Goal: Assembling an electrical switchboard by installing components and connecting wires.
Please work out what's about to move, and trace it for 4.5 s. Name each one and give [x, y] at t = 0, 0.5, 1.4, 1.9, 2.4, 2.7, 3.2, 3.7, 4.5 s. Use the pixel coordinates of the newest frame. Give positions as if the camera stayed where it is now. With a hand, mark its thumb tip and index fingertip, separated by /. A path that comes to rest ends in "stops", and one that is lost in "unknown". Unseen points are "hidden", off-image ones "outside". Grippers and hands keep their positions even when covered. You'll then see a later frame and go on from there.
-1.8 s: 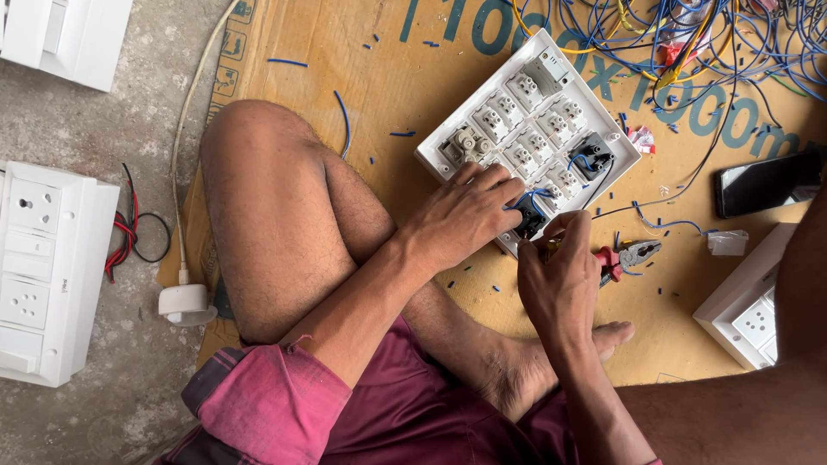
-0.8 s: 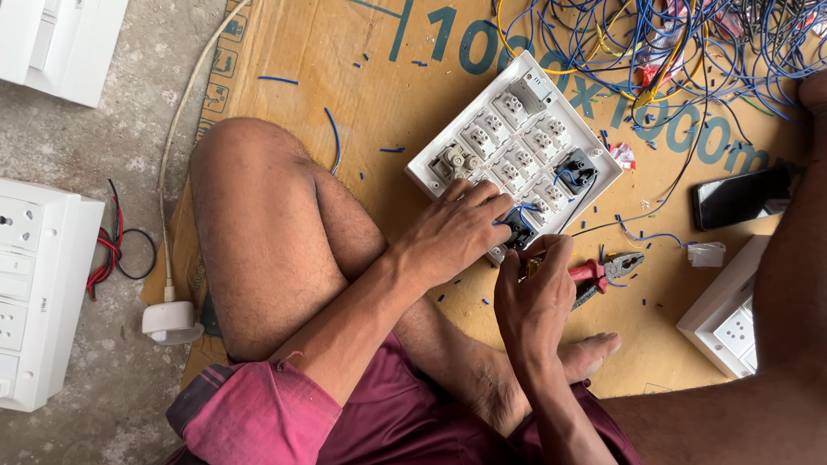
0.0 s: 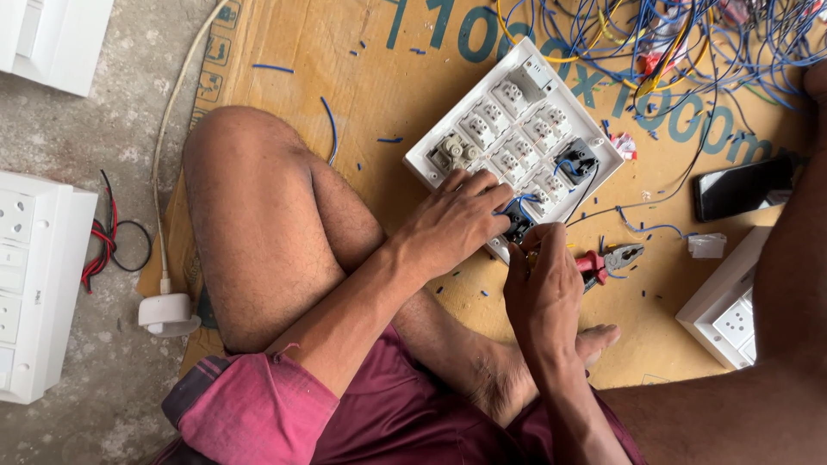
white switchboard panel: [513, 146] [512, 147] [511, 166] [511, 166] [515, 179] [534, 174] [565, 168] [517, 179] [518, 171]
yellow screwdriver: [531, 257] [533, 263] [551, 279] [563, 288] [593, 287] [644, 276] [719, 250] [659, 293] [584, 263]
long black wire: [569, 218] [573, 216] [549, 251] [542, 251] [586, 242] [612, 227] [646, 228] [606, 245] [588, 228]
left hand: [496, 231]/[488, 233] [495, 229]/[486, 234] [496, 279]/[495, 278] [447, 205]/[423, 187] [415, 163]/[406, 163] [443, 151]/[433, 133] [463, 134]/[455, 121] [413, 178]/[412, 157] [490, 255]/[491, 251]
right hand: [511, 246]/[535, 242] [513, 248]/[538, 240] [534, 289]/[529, 271] [530, 282]/[529, 270] [553, 267]/[556, 257] [601, 260]/[599, 257] [661, 244]/[659, 238] [621, 297]/[612, 267] [570, 267]/[583, 247]

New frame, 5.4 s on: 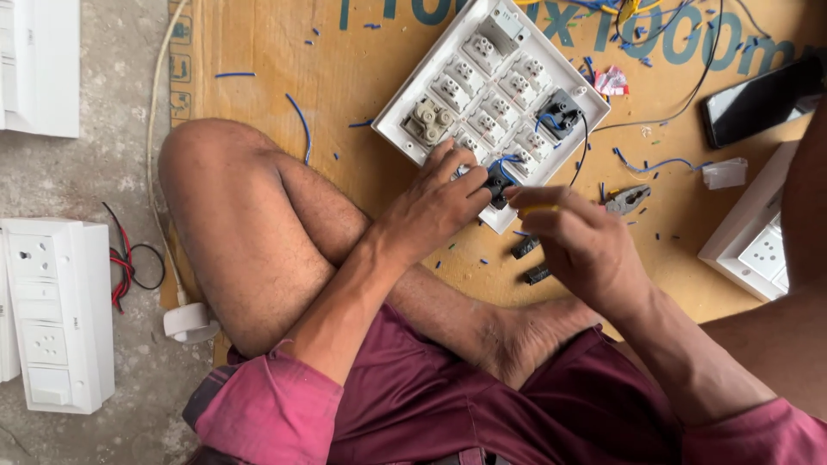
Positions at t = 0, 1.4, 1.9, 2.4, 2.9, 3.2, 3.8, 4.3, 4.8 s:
yellow screwdriver: [539, 209] [505, 206] [521, 199] [535, 193] [529, 194] hidden hidden hidden [560, 155]
left hand: [475, 204]/[475, 203] [471, 198]/[469, 204] [473, 194]/[467, 203] [478, 191]/[470, 201] [481, 191]/[472, 201] [479, 190]/[470, 201] [482, 189]/[473, 201] [484, 188]/[473, 202] [486, 200]/[481, 200]
right hand: [542, 224]/[528, 221] [562, 241]/[503, 200] [553, 227]/[518, 197] [538, 210]/[545, 197] [540, 213]/[549, 194] [551, 214]/[536, 200] [559, 217]/[536, 202] [553, 214]/[544, 199] [587, 185]/[577, 150]

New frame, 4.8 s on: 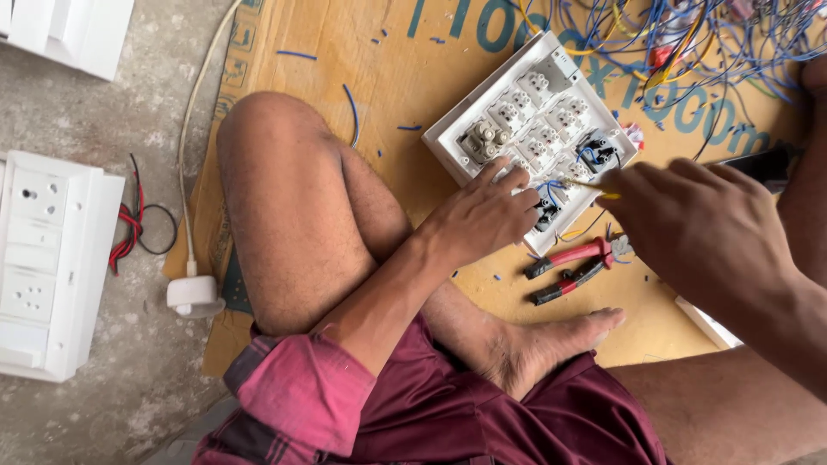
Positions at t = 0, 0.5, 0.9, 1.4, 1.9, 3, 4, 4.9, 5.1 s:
white switchboard panel: [535, 139] [553, 135] [556, 145] [570, 143] [581, 147] [589, 134] [561, 138] [553, 134] [552, 137]
yellow screwdriver: [600, 192] [644, 244] [736, 250] [709, 203] [664, 186] [690, 182] [674, 202] [653, 209] [649, 207]
long black wire: [619, 160] [621, 220] [635, 234] [660, 229] [666, 220] [697, 177] [680, 176] [661, 180] [659, 181]
left hand: [519, 224]/[513, 224] [554, 221]/[545, 218] [573, 224]/[553, 225] [606, 217]/[578, 225] [610, 227]/[594, 232] [617, 234]/[608, 230] [603, 237]/[591, 228] [574, 225]/[571, 228] [571, 224]/[569, 226]
right hand: [621, 221]/[616, 190] [595, 246]/[630, 245] [658, 233]/[699, 244] [649, 216]/[700, 211] [643, 223]/[679, 205] [653, 211]/[685, 192] [622, 203]/[664, 213] [602, 208]/[639, 214] [599, 207]/[634, 214]

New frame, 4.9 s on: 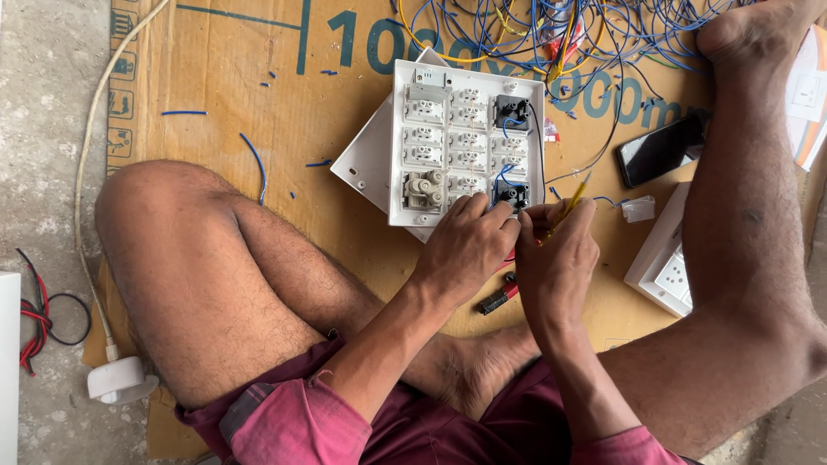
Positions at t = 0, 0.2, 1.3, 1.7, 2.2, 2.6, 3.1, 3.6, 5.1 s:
white switchboard panel: [467, 147] [466, 150] [462, 152] [456, 162] [445, 164] [449, 164] [441, 164] stops
yellow screwdriver: [567, 209] [564, 208] [549, 199] [548, 231] [513, 257] [540, 237] [515, 253] [510, 254] [506, 245]
long black wire: [544, 194] [543, 195] [532, 199] [525, 219] [509, 228] [504, 236] [481, 244] [469, 253] [464, 257]
left hand: [500, 233]/[498, 237] [497, 233]/[496, 235] [487, 233]/[488, 235] [475, 249]/[477, 251] [451, 256]/[448, 250] [453, 258]/[457, 247] [451, 249]/[445, 241] [450, 247]/[442, 248] [450, 250]/[442, 253]
right hand: [522, 214]/[555, 217] [520, 213]/[551, 217] [516, 214]/[543, 215] [506, 236]/[535, 234] [488, 246]/[517, 244] [507, 231]/[520, 245] [482, 248]/[499, 255] [479, 255]/[498, 266] [496, 249]/[514, 219]

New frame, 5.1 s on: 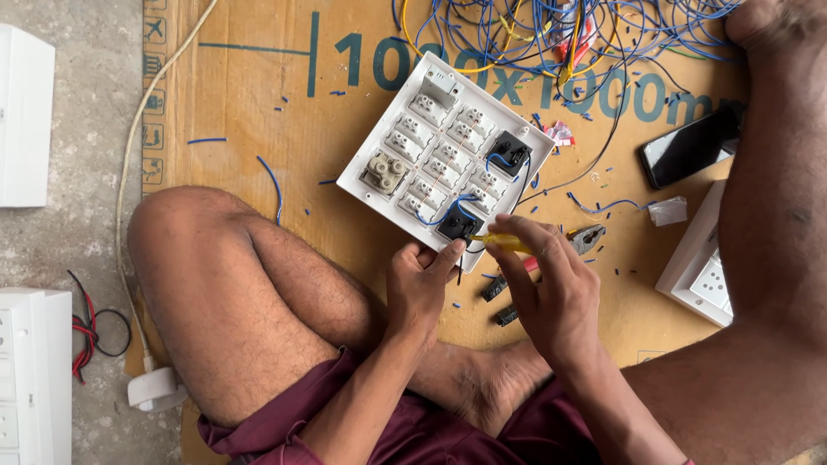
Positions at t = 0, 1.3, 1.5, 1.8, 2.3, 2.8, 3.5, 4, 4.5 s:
yellow screwdriver: [507, 242] [489, 237] [486, 242] [483, 234] [497, 228] [492, 232] [490, 226] [538, 206] [502, 206]
right hand: [497, 246]/[514, 214] [476, 243]/[479, 192] [468, 247]/[475, 210] [470, 245]/[478, 215] [483, 238]/[497, 193] [471, 233]/[487, 204] [465, 235]/[493, 211] [513, 203]/[563, 163] [486, 217]/[496, 176]

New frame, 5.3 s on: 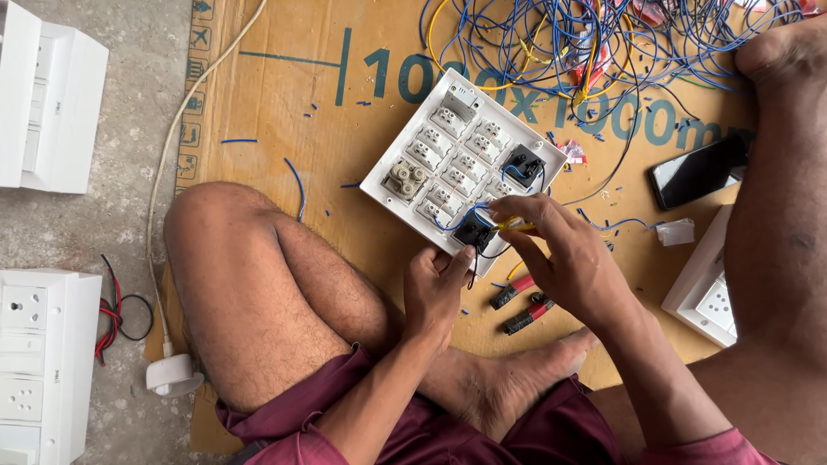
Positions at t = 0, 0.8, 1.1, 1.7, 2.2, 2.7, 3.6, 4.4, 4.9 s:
yellow screwdriver: [519, 227] [567, 267] [543, 264] [635, 248] [544, 303] [540, 358] stops
red-handled pliers: [536, 292] [536, 292] [536, 292] [536, 292] [536, 292] [567, 268] [608, 267] [541, 288] [538, 282]
long black wire: [492, 256] [492, 259] [492, 259] [540, 258] [491, 271] [488, 270] [480, 265] [483, 258] [486, 255]
left hand: [471, 247]/[469, 254] [492, 283]/[463, 256] [489, 277]/[449, 251] [508, 296]/[509, 281] [404, 174]/[400, 165] [403, 169]/[398, 164] [395, 166]/[388, 167] [416, 179]/[411, 172] [423, 185]/[429, 161]
right hand: [504, 238]/[501, 210] [536, 269]/[526, 271] [512, 288]/[525, 270] [534, 268]/[558, 245] [527, 310]/[528, 292] [534, 287]/[567, 254] [604, 294]/[605, 263] [540, 310]/[525, 290] [534, 318]/[525, 284]

